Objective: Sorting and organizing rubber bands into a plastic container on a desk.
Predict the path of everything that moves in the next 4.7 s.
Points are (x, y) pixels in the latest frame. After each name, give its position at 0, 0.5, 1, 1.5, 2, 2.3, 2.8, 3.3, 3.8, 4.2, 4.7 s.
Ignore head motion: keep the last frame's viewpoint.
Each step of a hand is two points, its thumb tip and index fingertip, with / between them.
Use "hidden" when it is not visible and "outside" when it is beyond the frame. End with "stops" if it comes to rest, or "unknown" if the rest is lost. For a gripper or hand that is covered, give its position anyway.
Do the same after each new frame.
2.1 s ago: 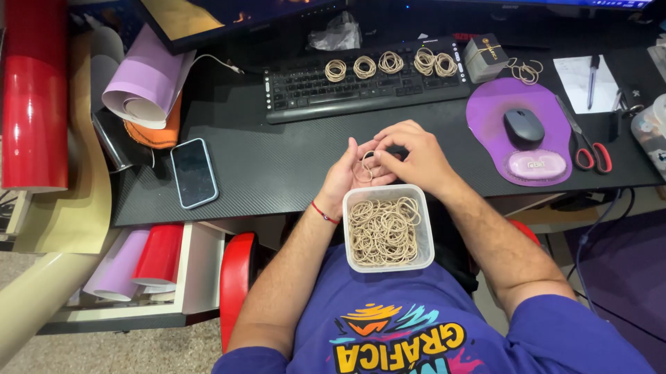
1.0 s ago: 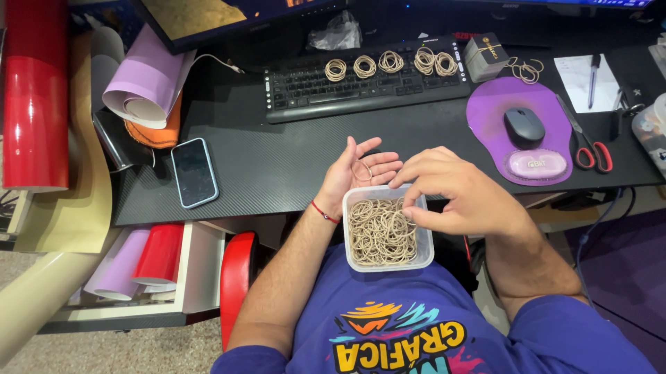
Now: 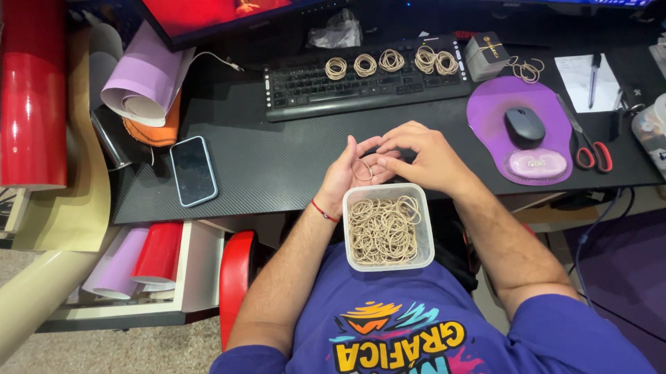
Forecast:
bundle of tan rubber bands: (445, 63) (445, 63) (445, 63) (445, 63) (445, 63) (445, 59) (444, 62) (445, 67) (415, 93) (348, 141) (346, 153)
tan rubber band: (362, 170) (361, 169) (388, 151) (405, 211) hidden hidden hidden hidden hidden hidden hidden
left hand: (348, 137)/(381, 139) (350, 137)/(382, 138) (348, 137)/(379, 140) (346, 138)/(378, 140) (352, 138)/(381, 141) (353, 137)/(383, 140) (352, 137)/(380, 140) (351, 136)/(379, 139) (348, 136)/(376, 138) (320, 130)/(354, 132) (321, 135)/(355, 125)
right hand: (381, 161)/(381, 154) (364, 181)/(364, 174) (396, 165)/(399, 164) (398, 212)/(392, 205) (443, 79)/(452, 49) (435, 74)/(446, 43) (441, 71)/(441, 52) (448, 80)/(441, 64) (414, 95)/(410, 82) (353, 151)/(343, 136) (379, 102)/(378, 84)

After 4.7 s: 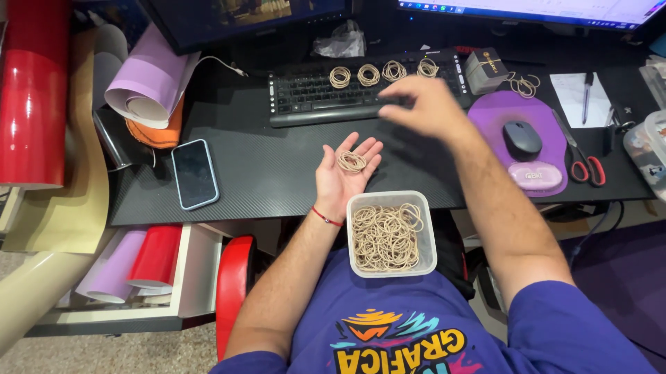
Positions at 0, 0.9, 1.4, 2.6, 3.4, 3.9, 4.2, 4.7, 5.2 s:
bundle of tan rubber bands: (351, 161) (362, 173) (366, 172) stops
left hand: (324, 143)/(357, 135) (349, 142)/(380, 140) (352, 147)/(376, 151) (352, 146)/(385, 151) (346, 145)/(378, 150) (344, 144)/(377, 148) (346, 145)/(377, 149) stops
right hand: (383, 113)/(382, 96) (368, 168)/(370, 164) (391, 168)/(396, 168) (372, 185)/(371, 180) (400, 174)/(400, 171) (401, 229)/(396, 217) (398, 185)/(395, 178) (372, 185)/(370, 181) (375, 183)/(375, 181)

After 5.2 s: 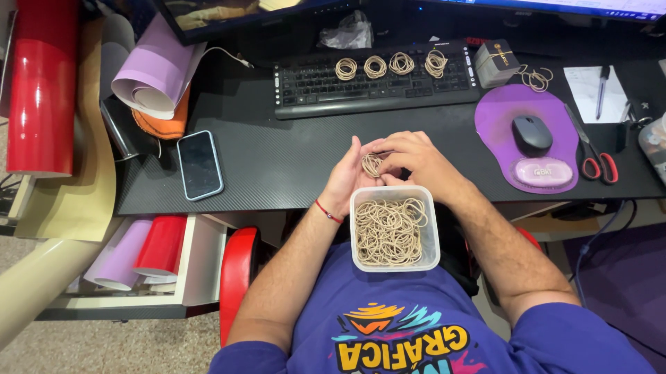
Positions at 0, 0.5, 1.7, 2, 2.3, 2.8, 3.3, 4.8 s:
right hand: (379, 176)/(379, 173) (378, 178)/(378, 175) (398, 241)/(390, 232) (397, 174)/(396, 169) (379, 181)/(376, 167) (380, 173)/(380, 169) (386, 158)/(384, 158) (407, 189)/(399, 182)

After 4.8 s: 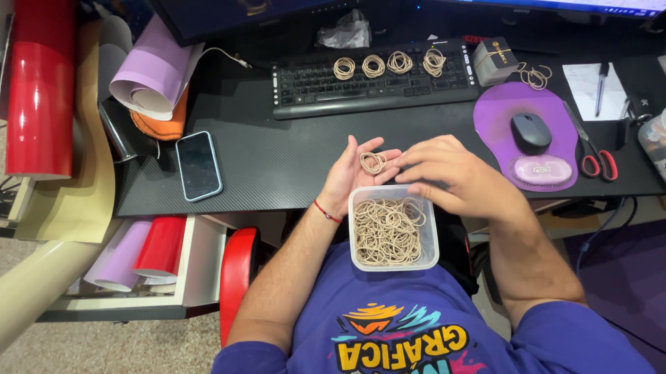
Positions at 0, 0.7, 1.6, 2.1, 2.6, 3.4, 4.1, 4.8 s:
tan rubber band: hidden hidden hidden hidden hidden (389, 153) (416, 198) hidden
left hand: (349, 136)/(382, 140) (354, 136)/(387, 138) (353, 136)/(388, 140) (352, 137)/(385, 141) (352, 138)/(383, 142) (365, 142)/(387, 141) (353, 138)/(380, 142) (354, 140)/(387, 144)
right hand: (406, 188)/(399, 181) (381, 172)/(378, 160) (382, 171)/(384, 169) (382, 169)/(381, 167) (385, 164)/(383, 163) (393, 144)/(390, 140) (426, 207)/(423, 217) (382, 179)/(380, 164)

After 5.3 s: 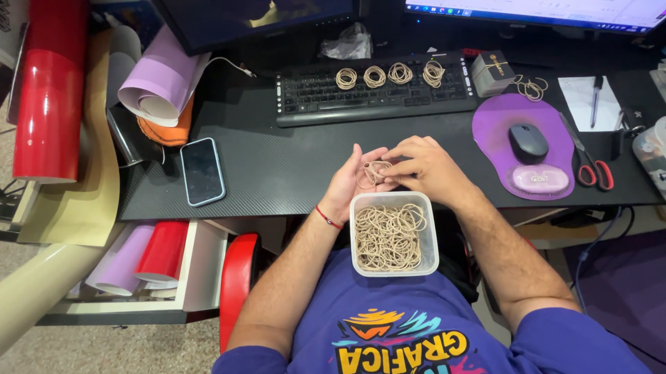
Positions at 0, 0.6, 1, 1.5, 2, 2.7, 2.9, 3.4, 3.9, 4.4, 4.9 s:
tan rubber band: hidden (382, 160) (401, 152) (408, 185) hidden hidden hidden hidden hidden hidden hidden
tan rubber band: hidden hidden hidden hidden hidden hidden hidden (380, 165) (391, 159) (409, 217) hidden
right hand: (387, 178)/(383, 174) (389, 162)/(388, 161) (410, 161)/(412, 158) (420, 196)/(426, 193) (405, 239)/(398, 218) (379, 180)/(377, 174) (381, 179)/(381, 175) (390, 164)/(386, 161) (400, 162)/(402, 154) (403, 209)/(402, 205) (400, 187)/(397, 183)

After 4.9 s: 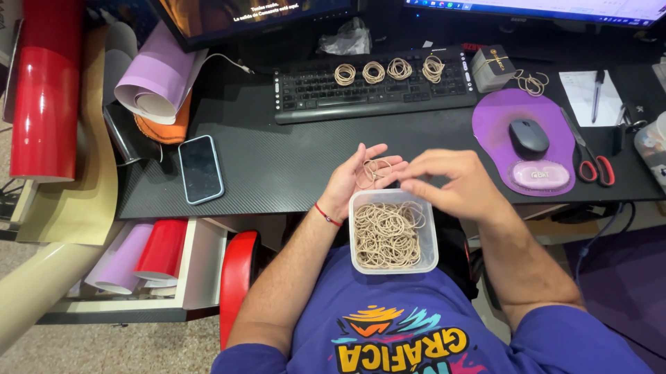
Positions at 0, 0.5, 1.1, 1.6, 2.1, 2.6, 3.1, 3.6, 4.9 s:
tan rubber band: hidden hidden (386, 166) (393, 157) (409, 204) hidden hidden hidden hidden
left hand: (361, 146)/(386, 148) (379, 165)/(385, 147) (380, 167)/(388, 147) (377, 166)/(387, 148) (352, 142)/(385, 145) (348, 141)/(386, 145) (351, 145)/(384, 148) (354, 147)/(384, 151) (378, 165)/(384, 145)
right hand: (401, 184)/(398, 180) (388, 166)/(386, 158) (392, 166)/(398, 166) (404, 153)/(410, 155) (410, 192)/(419, 194) (402, 195)/(402, 192) (383, 173)/(382, 165) (380, 177)/(378, 174) (406, 165)/(408, 165)

